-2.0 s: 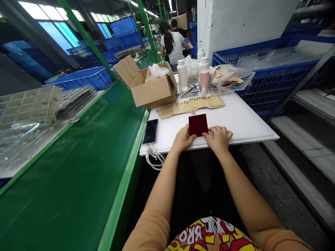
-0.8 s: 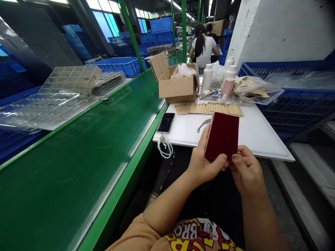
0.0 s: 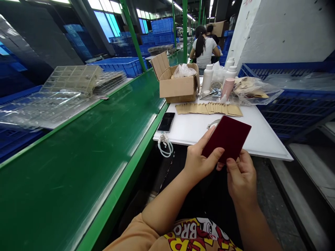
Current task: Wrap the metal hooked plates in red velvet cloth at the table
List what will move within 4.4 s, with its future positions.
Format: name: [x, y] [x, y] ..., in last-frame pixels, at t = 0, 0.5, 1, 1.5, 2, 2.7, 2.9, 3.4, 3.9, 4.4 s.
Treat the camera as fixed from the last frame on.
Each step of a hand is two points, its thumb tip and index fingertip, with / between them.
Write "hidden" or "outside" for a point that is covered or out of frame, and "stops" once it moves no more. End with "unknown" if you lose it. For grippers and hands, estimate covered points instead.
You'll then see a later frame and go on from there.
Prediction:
metal hooked plate with red velvet: [227, 140] [223, 143] [217, 139] [224, 145] [228, 150] [233, 153] [234, 157] [228, 160] [232, 161] [231, 164]
left hand: [223, 151]/[212, 127] [197, 142]/[211, 130] [214, 146]/[210, 134] [217, 152]/[213, 137] [222, 157]/[219, 140] [223, 164]/[216, 145] [224, 166]/[220, 149] [226, 167]/[221, 155] [224, 162]/[221, 151] [230, 167]/[226, 156]
right hand: [229, 158]/[229, 149] [227, 160]/[227, 151] [223, 164]/[228, 141] [235, 155]/[228, 151] [242, 155]/[233, 153] [243, 159]/[264, 147] [227, 160]/[246, 142] [240, 155]/[238, 151] [239, 161]/[242, 157] [264, 164]/[245, 156]

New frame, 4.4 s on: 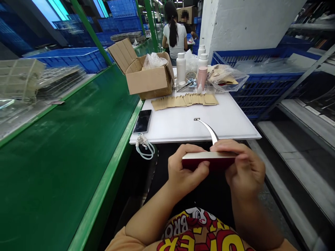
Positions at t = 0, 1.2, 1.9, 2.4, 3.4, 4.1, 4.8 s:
metal hooked plate with red velvet: [208, 160] [206, 161] [207, 159] [208, 159] [203, 156] [207, 150] [205, 153]
left hand: [208, 163]/[203, 153] [185, 159]/[203, 145] [201, 159]/[202, 148] [201, 160]/[200, 150] [190, 152]/[188, 146] [212, 157]/[204, 145] [208, 163]/[201, 150]
right hand: [237, 156]/[220, 150] [225, 156]/[220, 151] [229, 155]/[218, 145] [217, 160]/[219, 150] [259, 152]/[229, 138] [224, 151]/[214, 149] [216, 151]/[205, 143]

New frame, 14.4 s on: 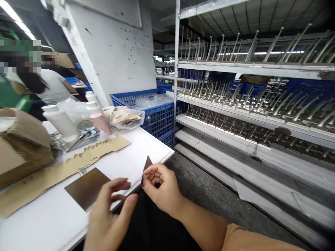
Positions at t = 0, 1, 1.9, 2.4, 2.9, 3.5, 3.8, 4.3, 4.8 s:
red velvet cloth square: [148, 171] [107, 182] outside outside outside [63, 197] [101, 185] [95, 192] [93, 198]
tan backing paper: [148, 166] [120, 184] [134, 128] [131, 119] [126, 126] stops
right hand: [145, 181]/[146, 173] [115, 195]/[120, 183] [136, 125]/[135, 124] [129, 116]/[129, 115] [126, 123]/[127, 123] [83, 189]/[82, 189] [110, 183]/[112, 183] [108, 183]/[113, 180] [107, 186]/[109, 189]

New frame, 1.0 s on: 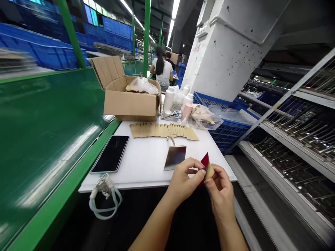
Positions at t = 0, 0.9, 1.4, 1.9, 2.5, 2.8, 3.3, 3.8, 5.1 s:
red velvet cloth square: [205, 162] [146, 149] [147, 147] [149, 147] [186, 152] [200, 161] [185, 159] [178, 161] [179, 161]
tan backing paper: [209, 172] [209, 126] [210, 117] [206, 121] [211, 122] stops
left hand: [205, 172]/[205, 173] [128, 149]/[131, 141] [132, 145]/[134, 140] [132, 148]/[136, 144] [184, 187]/[178, 171] [186, 165]/[181, 160] [175, 159]/[174, 163] [171, 157]/[168, 165] [171, 156]/[168, 165]
right hand: [206, 177]/[208, 170] [213, 125]/[211, 123] [210, 114]/[209, 113] [208, 119]/[207, 119] [198, 157]/[197, 157] [204, 165]/[202, 164] [193, 160]/[193, 160] [188, 160]/[187, 163] [187, 160]/[186, 163]

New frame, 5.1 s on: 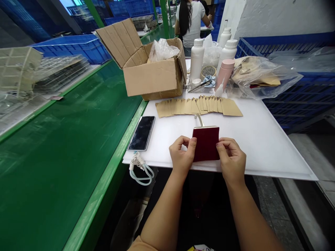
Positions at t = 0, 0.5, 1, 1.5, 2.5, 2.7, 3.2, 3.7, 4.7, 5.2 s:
metal hooked plate: [206, 129] [206, 129] [206, 129] [206, 129] [206, 129] [206, 129] [206, 129] [206, 129] [203, 138] [225, 160]
red velvet cloth square: [206, 144] [205, 144] [205, 144] [206, 144] [208, 144] [208, 143] [208, 143] [206, 144] [204, 139] [228, 164]
left hand: [194, 138]/[192, 147] [194, 138]/[192, 147] [194, 137]/[192, 147] [194, 136]/[191, 147] [207, 127]/[207, 126] [208, 126]/[206, 129] [213, 131]/[206, 128] [204, 143]/[192, 123] [204, 146]/[200, 142] [234, 193]/[223, 158]
right hand: [219, 144]/[217, 146] [219, 143]/[217, 146] [219, 143]/[216, 145] [218, 143]/[216, 145] [218, 142]/[216, 145] [218, 142]/[216, 145] [219, 142]/[217, 146] [222, 140]/[223, 138] [210, 150]/[210, 140] [228, 181]/[232, 161]

